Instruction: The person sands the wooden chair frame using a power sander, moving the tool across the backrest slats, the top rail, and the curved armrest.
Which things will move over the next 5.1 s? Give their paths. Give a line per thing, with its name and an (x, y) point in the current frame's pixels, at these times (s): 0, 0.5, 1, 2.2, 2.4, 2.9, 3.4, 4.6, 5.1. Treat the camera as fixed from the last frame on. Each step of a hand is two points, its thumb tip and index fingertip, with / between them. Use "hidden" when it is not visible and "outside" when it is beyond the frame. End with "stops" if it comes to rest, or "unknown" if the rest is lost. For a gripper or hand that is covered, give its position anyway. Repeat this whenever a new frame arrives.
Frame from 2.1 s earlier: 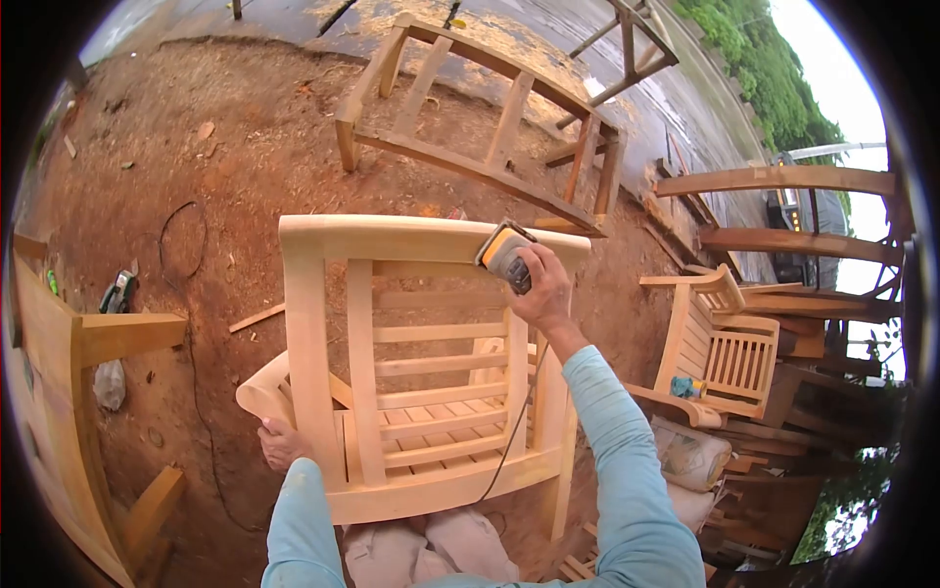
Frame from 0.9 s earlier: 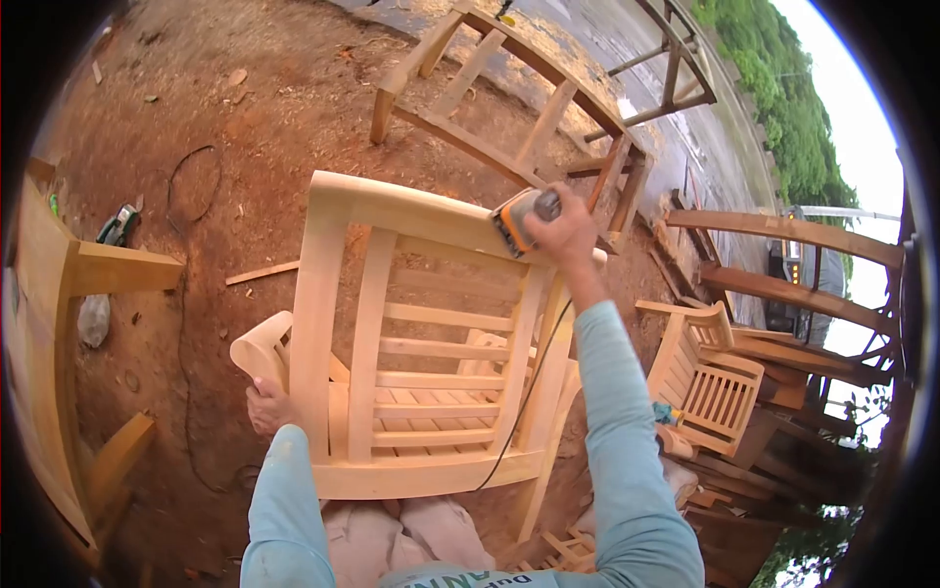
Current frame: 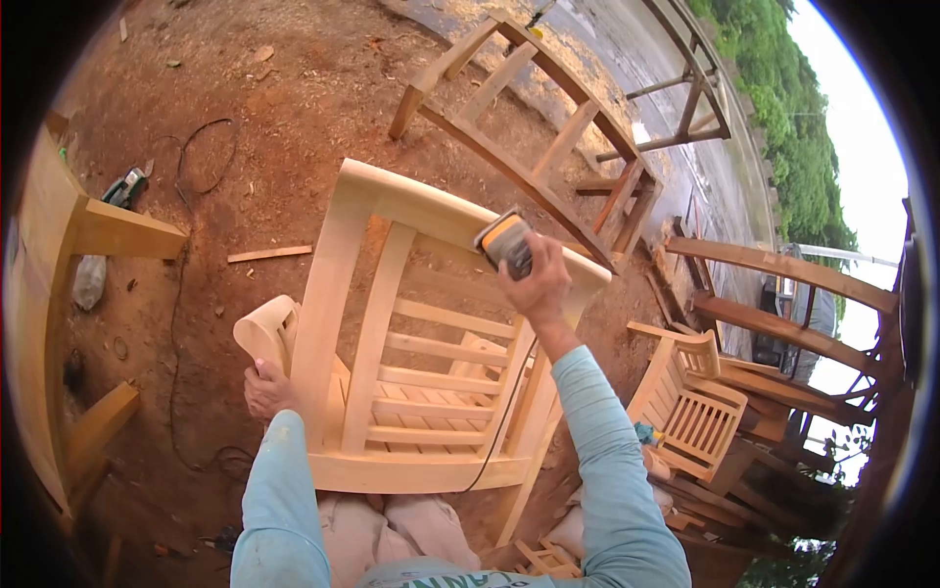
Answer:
orange and grey power sander: (505, 244) (527, 220) (509, 217) (445, 229) (454, 194) (413, 218) (437, 215) (479, 203) (508, 208)
right hand: (509, 264)/(530, 235) (536, 208)/(558, 184) (518, 215)/(542, 184) (445, 254)/(448, 218) (462, 190)/(482, 151) (420, 245)/(414, 206) (449, 237)/(454, 195) (488, 188)/(509, 157) (516, 189)/(536, 169)

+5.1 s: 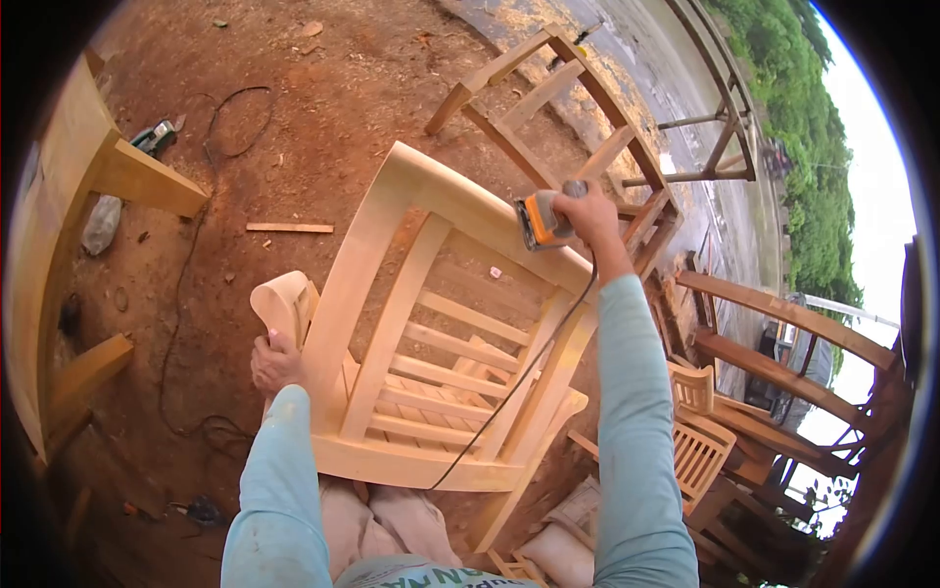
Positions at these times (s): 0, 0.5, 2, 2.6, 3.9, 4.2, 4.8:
orange and grey power sander: (546, 216) (533, 232) (550, 250) (542, 230) (605, 261) (577, 251) (596, 256)
right hand: (557, 199)/(577, 184) (536, 241)/(562, 208) (551, 262)/(575, 229) (551, 225)/(571, 198) (617, 247)/(633, 238) (590, 246)/(612, 222) (610, 243)/(629, 230)

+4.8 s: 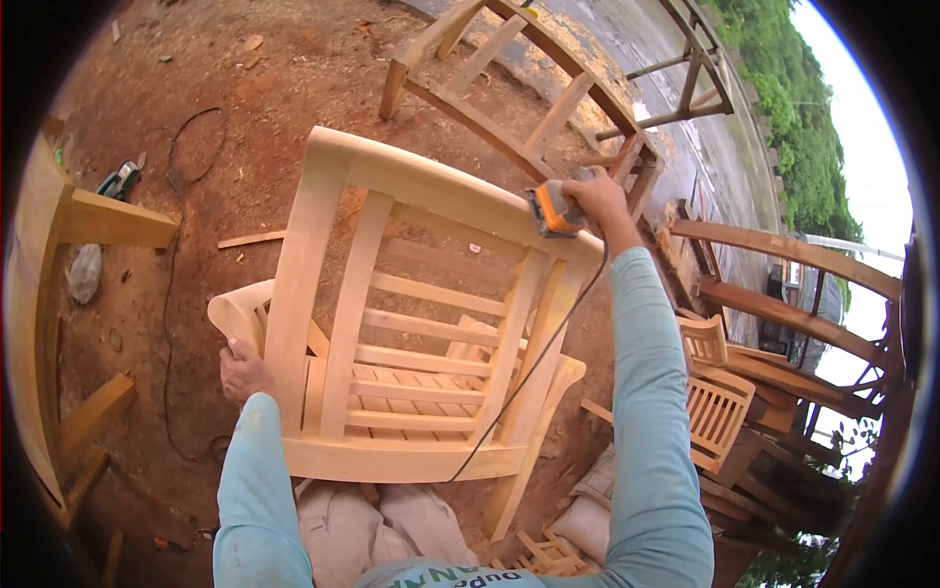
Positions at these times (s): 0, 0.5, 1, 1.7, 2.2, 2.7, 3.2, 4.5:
orange and grey power sander: (560, 206) (573, 235) (554, 208) (604, 237) (510, 190) (566, 217) (489, 178) (554, 204)
right hand: (571, 188)/(594, 173) (576, 244)/(603, 218) (564, 192)/(585, 172) (611, 227)/(636, 218) (516, 172)/(535, 148) (576, 211)/(593, 188) (498, 159)/(515, 138) (561, 186)/(574, 167)

